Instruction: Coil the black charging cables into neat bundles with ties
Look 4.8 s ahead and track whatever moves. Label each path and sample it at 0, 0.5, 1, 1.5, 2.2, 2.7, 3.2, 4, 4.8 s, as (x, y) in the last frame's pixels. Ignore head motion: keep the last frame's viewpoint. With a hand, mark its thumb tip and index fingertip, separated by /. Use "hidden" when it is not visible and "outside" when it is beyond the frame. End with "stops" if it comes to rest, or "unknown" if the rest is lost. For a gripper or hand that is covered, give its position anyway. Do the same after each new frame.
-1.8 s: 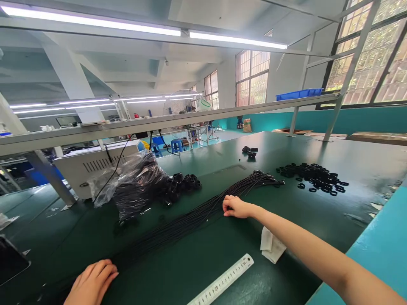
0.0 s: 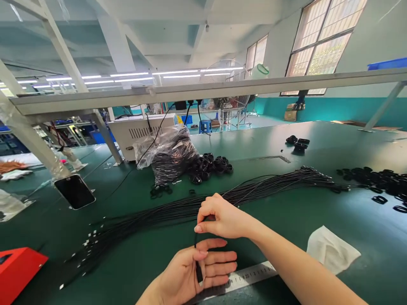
black charging cable: (207, 212) (224, 201) (223, 206) (224, 196) (220, 203) (232, 227) (244, 212) (254, 253) (188, 269)
left hand: (209, 251)/(225, 241) (212, 260)/(225, 241) (190, 240)/(200, 215) (205, 285)/(231, 255) (209, 261)/(222, 236) (173, 219)/(175, 202) (195, 237)/(208, 232) (175, 229)/(185, 205) (194, 233)/(219, 241)

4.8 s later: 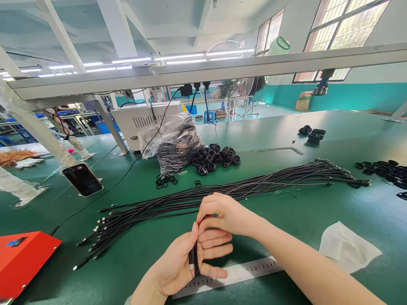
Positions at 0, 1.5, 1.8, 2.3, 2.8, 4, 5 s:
black charging cable: (195, 257) (185, 254) (173, 232) (189, 239) (166, 239) (181, 246) (188, 229)
left hand: (200, 223)/(225, 231) (190, 221)/(208, 221) (173, 208)/(185, 193) (192, 215)/(203, 213) (166, 212)/(179, 198) (188, 219)/(201, 226) (189, 213)/(196, 210)
right hand: (201, 221)/(200, 223) (198, 216)/(193, 222) (201, 227)/(198, 230) (199, 233)/(204, 233) (207, 202)/(202, 202) (195, 214)/(197, 225) (182, 255)/(180, 238)

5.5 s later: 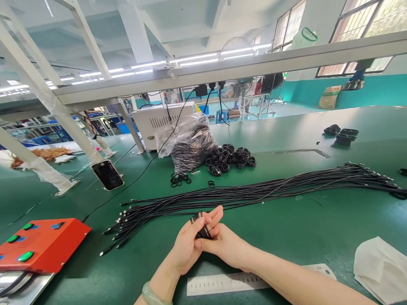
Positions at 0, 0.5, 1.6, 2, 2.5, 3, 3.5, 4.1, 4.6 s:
black charging cable: (201, 227) (201, 226) (203, 220) (199, 224) (206, 231) (214, 235) (211, 245) (212, 239) (200, 220)
left hand: (204, 214)/(212, 220) (201, 222)/(213, 215) (213, 220)/(202, 207) (202, 212)/(201, 210) (211, 216)/(211, 216) (219, 239)/(221, 227) (217, 246)/(222, 244) (213, 238)/(214, 239) (214, 214)/(213, 217)
right hand: (195, 242)/(194, 234) (195, 239)/(200, 245) (204, 223)/(199, 218) (209, 223)/(208, 233) (209, 225)/(207, 240) (227, 232)/(219, 221) (215, 250)/(223, 253) (211, 246)/(218, 246) (203, 175)/(205, 174)

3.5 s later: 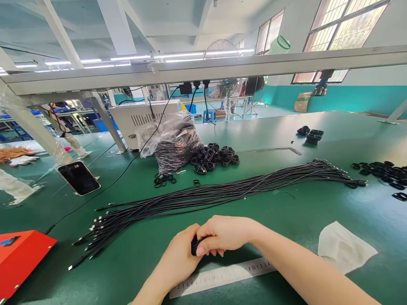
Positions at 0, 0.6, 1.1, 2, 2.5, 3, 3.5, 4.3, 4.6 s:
black charging cable: (196, 246) (197, 239) (185, 221) (180, 221) (198, 232) (186, 227) (189, 226) (194, 224) (195, 222)
small black tie loop: (196, 182) (196, 182) (194, 183) (195, 229) (191, 220) hidden hidden hidden hidden
left hand: (203, 246)/(207, 244) (199, 239)/(200, 239) (200, 215)/(199, 217) (195, 214)/(199, 217) (198, 239)/(196, 205) (201, 232)/(200, 225) (206, 227)/(194, 201) (208, 229)/(198, 207) (207, 229)/(197, 206)
right hand: (200, 251)/(208, 252) (197, 247)/(203, 246) (189, 176)/(191, 174) (199, 228)/(196, 234) (199, 246)/(197, 225) (191, 240)/(188, 245) (201, 225)/(192, 222) (204, 215)/(198, 216) (200, 222)/(199, 222)

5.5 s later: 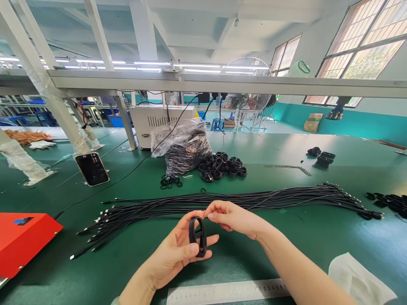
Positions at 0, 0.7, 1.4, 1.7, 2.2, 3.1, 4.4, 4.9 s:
black charging cable: (197, 236) (197, 225) (199, 226) (200, 228) (200, 229) (195, 234) (194, 231) (194, 235)
left hand: (200, 244)/(200, 211) (205, 236)/(197, 205) (206, 237)/(199, 205) (208, 241)/(202, 209) (207, 241)/(200, 208) (203, 241)/(199, 213) (199, 229)/(201, 218) (195, 226)/(204, 224)
right hand: (206, 215)/(204, 220) (196, 221)/(204, 225) (196, 222)/(207, 228) (197, 228)/(211, 232) (197, 216)/(210, 230) (202, 225)/(208, 229) (195, 257)/(187, 208) (189, 258)/(185, 216)

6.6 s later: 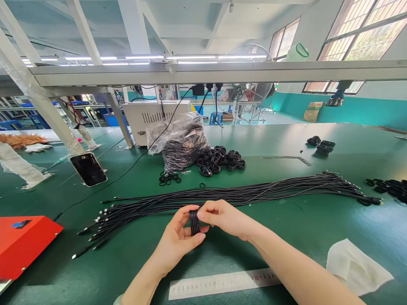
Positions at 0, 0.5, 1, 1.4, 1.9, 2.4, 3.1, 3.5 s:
black charging cable: (195, 223) (193, 223) (190, 222) (191, 220) (191, 216) (195, 217) (190, 222) (188, 226)
left hand: (205, 233)/(198, 206) (204, 232)/(198, 208) (199, 230)/(192, 200) (202, 229)/(196, 208) (198, 221)/(194, 204) (202, 228)/(197, 206) (186, 212)/(195, 207) (185, 210)/(198, 214)
right hand: (197, 217)/(202, 222) (200, 226)/(203, 227) (205, 205)/(204, 207) (194, 245)/(181, 209) (193, 239)/(190, 198) (194, 221)/(205, 220) (192, 245)/(190, 202) (189, 245)/(184, 209)

